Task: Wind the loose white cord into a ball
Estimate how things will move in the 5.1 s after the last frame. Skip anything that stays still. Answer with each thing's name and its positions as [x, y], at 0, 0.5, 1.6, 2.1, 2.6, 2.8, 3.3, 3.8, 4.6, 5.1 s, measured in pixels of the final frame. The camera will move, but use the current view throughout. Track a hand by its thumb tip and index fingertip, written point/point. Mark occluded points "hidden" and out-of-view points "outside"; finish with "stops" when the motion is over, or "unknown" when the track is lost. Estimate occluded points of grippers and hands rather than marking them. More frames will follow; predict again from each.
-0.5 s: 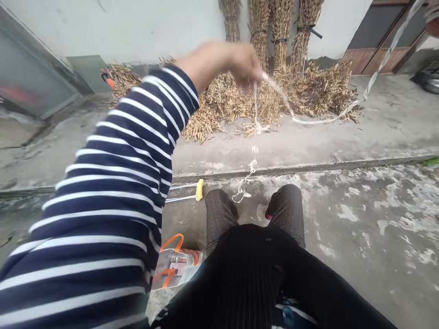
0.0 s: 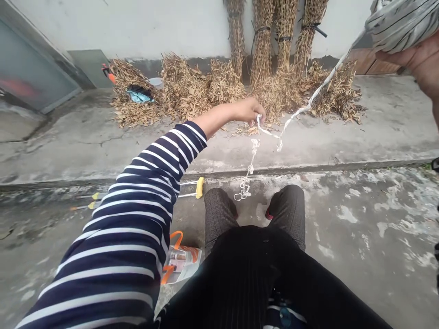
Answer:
ball of white cord: hidden hidden [308, 135] [309, 128] [310, 121] [283, 154] [289, 187] [273, 193] [271, 191] [254, 183]
loose white cord: [258, 137] [243, 171] [246, 184] [244, 183] [241, 181] [244, 184] [273, 179] [242, 186] [247, 187] [234, 182]
left hand: [257, 120]/[260, 125] [242, 147]/[248, 144] [259, 170]/[259, 174] [254, 173]/[254, 176] [242, 168]/[242, 165] [255, 160]/[258, 155] [275, 176]/[275, 178] [262, 174]/[255, 181] [252, 186]/[251, 188] [250, 169]/[247, 173]

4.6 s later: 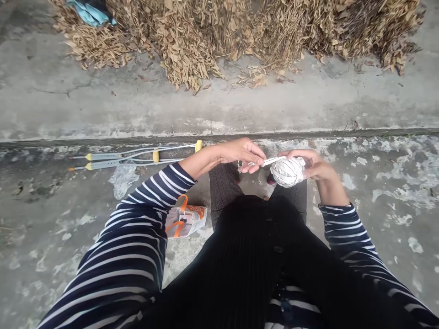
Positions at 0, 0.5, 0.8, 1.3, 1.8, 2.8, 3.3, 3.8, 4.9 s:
ball of white cord: [287, 171] [267, 161] [265, 165] [284, 147] [292, 138] [291, 101] [309, 82] [307, 89] [309, 83]
loose white cord: [257, 164] [239, 154] [236, 157] [248, 151] [257, 147] [253, 155] [259, 153] [251, 161] [251, 161]
left hand: [265, 164]/[262, 166] [261, 140]/[255, 144] [261, 147]/[252, 148] [264, 137]/[262, 141] [269, 130]/[266, 134] [280, 128]/[279, 136] [289, 117]/[285, 120] [281, 119]/[278, 116] [279, 114]/[282, 114]
right hand: [299, 179]/[288, 159] [274, 172]/[267, 148] [271, 178]/[264, 150] [294, 156]/[283, 135] [299, 146]/[291, 124] [287, 120]/[295, 91] [312, 89]/[317, 69] [318, 89]/[307, 80] [311, 90]/[321, 69]

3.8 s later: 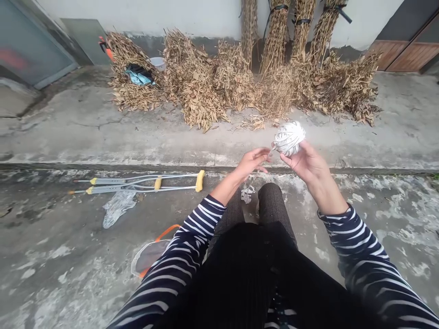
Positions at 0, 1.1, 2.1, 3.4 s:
ball of white cord: [289, 138] [289, 135] [302, 119] [289, 136]
left hand: [272, 157]/[271, 154] [272, 152]/[274, 153] [280, 157]/[279, 145] [266, 147]/[269, 153]
right hand: [295, 139]/[289, 132] [289, 140]/[297, 127] [303, 124]/[310, 108] [290, 142]/[296, 128]

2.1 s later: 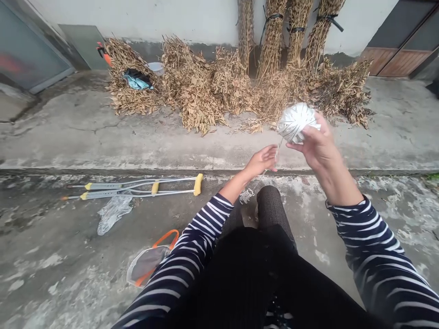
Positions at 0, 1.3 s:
ball of white cord: [298, 123] [286, 140]
left hand: [277, 160]/[277, 148] [264, 150]/[267, 156]
right hand: [298, 129]/[305, 112] [286, 146]/[293, 132]

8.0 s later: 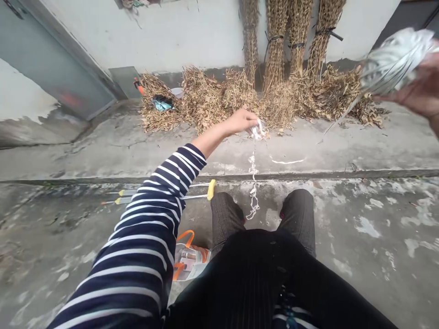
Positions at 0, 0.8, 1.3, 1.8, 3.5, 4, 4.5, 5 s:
ball of white cord: [396, 60] [304, 136] [304, 136] [292, 144] hidden hidden [403, 90] [291, 141]
loose white cord: [255, 151] [266, 167] [261, 166] [260, 169] [243, 183] [243, 163] [244, 132] [259, 189]
left hand: [260, 126]/[259, 130] [270, 146]/[273, 144] [251, 139]/[255, 131] [250, 137]/[256, 134] [238, 160]/[236, 167] unknown
right hand: [398, 78]/[374, 50] [309, 139]/[298, 125] [307, 137]/[299, 125] [297, 144]/[288, 134] unknown

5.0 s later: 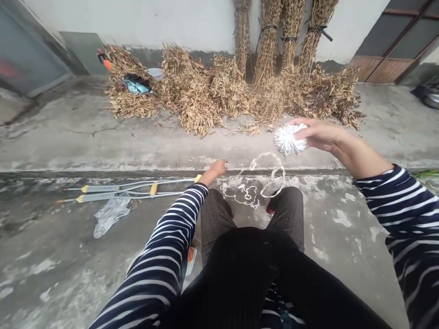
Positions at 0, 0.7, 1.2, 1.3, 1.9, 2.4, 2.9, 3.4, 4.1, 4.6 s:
ball of white cord: [290, 139] [282, 147] [286, 157] [286, 157] [267, 169] [267, 182] [276, 169] [283, 160] [289, 155] [322, 134]
loose white cord: [250, 186] [250, 192] [254, 194] [256, 195] [255, 193] [256, 195] [253, 195] [257, 193] [258, 195] [250, 191]
left hand: [233, 166]/[232, 164] [278, 161]/[280, 156] [270, 179]/[270, 182] [271, 185]/[270, 189] [262, 180]/[262, 186] [261, 179]/[264, 185] [259, 189]/[255, 196] [263, 193]/[262, 191] [267, 189]/[266, 195] [242, 190]/[242, 194]
right hand: [292, 138]/[286, 128] [284, 148]/[284, 138] [284, 159]/[291, 149] [282, 160]/[292, 150] [264, 175]/[267, 164] [266, 191]/[262, 177] [273, 177]/[275, 165] [279, 170]/[279, 157] [285, 163]/[283, 152] [315, 142]/[320, 127]

